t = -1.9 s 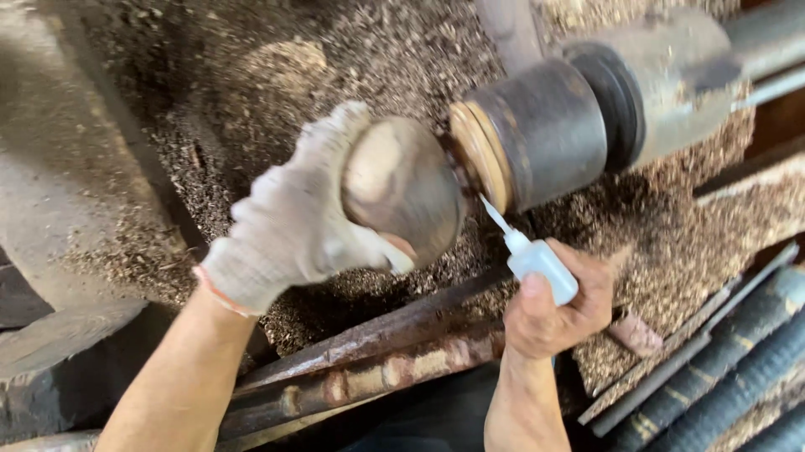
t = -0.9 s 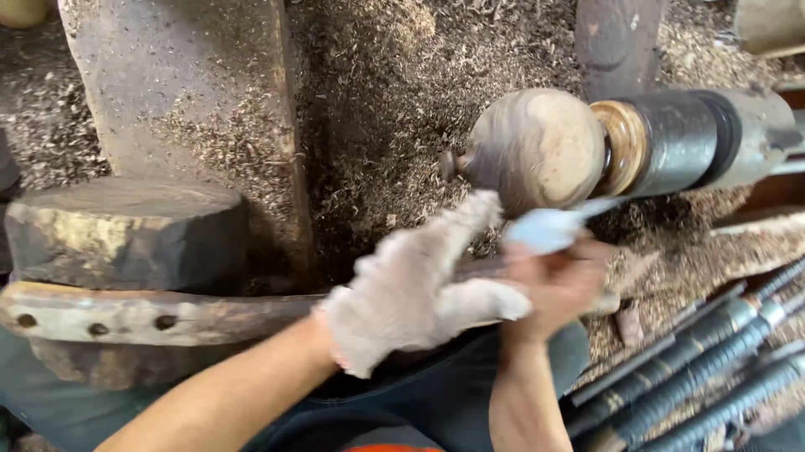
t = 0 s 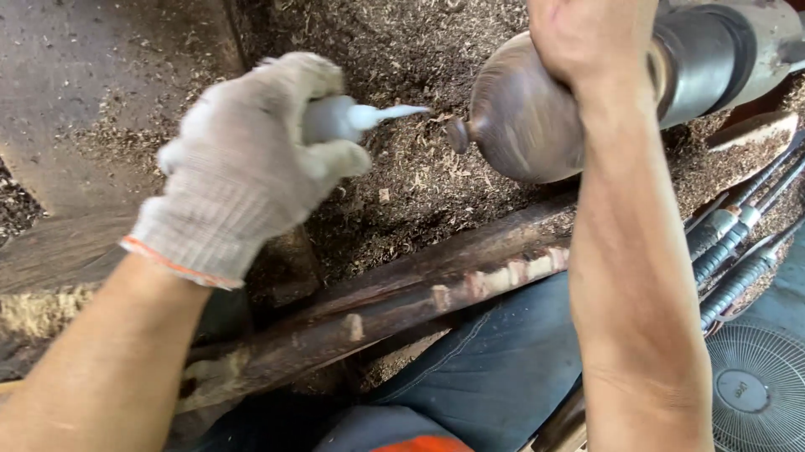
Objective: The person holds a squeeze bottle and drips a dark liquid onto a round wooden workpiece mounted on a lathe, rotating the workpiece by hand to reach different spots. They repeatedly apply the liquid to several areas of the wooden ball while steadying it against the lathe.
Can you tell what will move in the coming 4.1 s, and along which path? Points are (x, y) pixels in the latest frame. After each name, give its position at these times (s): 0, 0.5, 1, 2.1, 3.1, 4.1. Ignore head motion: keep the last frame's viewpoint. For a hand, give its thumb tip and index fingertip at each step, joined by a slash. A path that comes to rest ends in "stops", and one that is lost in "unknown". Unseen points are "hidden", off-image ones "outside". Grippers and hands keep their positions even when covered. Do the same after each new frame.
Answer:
small white squeeze bottle: (332, 121) (344, 132) (379, 170) (497, 153) (524, 160) (499, 127)
round wooden workpiece: (539, 101) (538, 96) hidden (556, 99) stops
left hand: (361, 155)/(334, 89) (375, 169)/(343, 109) (406, 208)/(360, 155) (507, 180)/(500, 112) (527, 186)/(513, 125) (513, 156)/(482, 94)

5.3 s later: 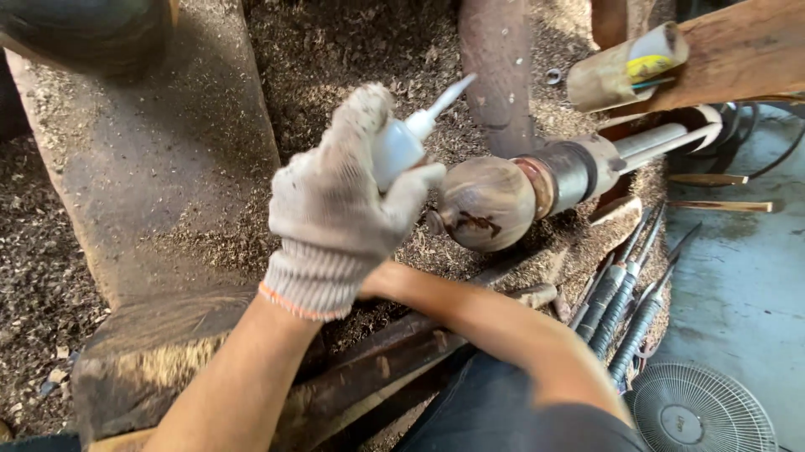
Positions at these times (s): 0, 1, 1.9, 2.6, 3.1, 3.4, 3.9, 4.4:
small white squeeze bottle: (396, 147) (412, 163) (416, 158) (431, 176) (470, 224) (475, 222) (476, 222) (457, 218)
round wooden workpiece: (487, 203) (484, 205) (496, 195) (503, 193) (541, 195) stops
left hand: (435, 158)/(374, 92) (446, 181)/(398, 121) (457, 183)/(414, 120) (461, 198)/(427, 138) (480, 236)/(470, 189) (490, 240)/(481, 198) (489, 241)/(481, 201) (467, 234)/(457, 185)
right hand: (373, 240)/(352, 225) (455, 225)/(457, 190) (466, 244)/(524, 191) (461, 255)/(478, 211) (532, 327)/(558, 298) (539, 335)/(554, 313) stops

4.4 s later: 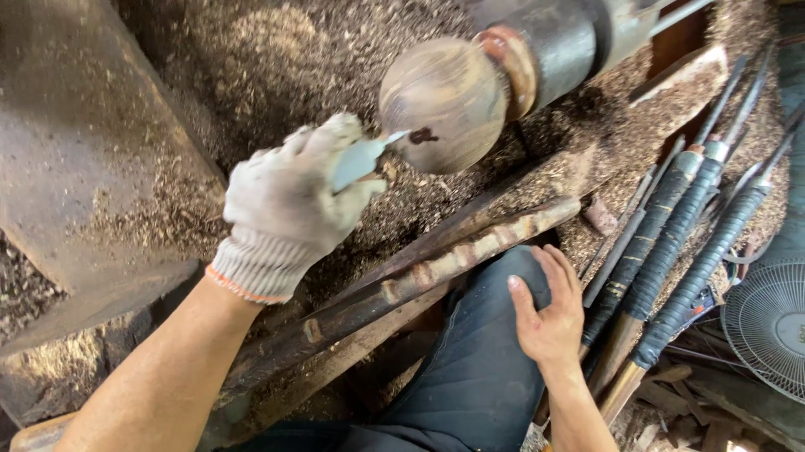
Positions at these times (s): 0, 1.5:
small white squeeze bottle: (356, 162) outside
left hand: (373, 180)/(348, 119) (340, 214)/(318, 201)
right hand: (514, 277)/(537, 249) outside

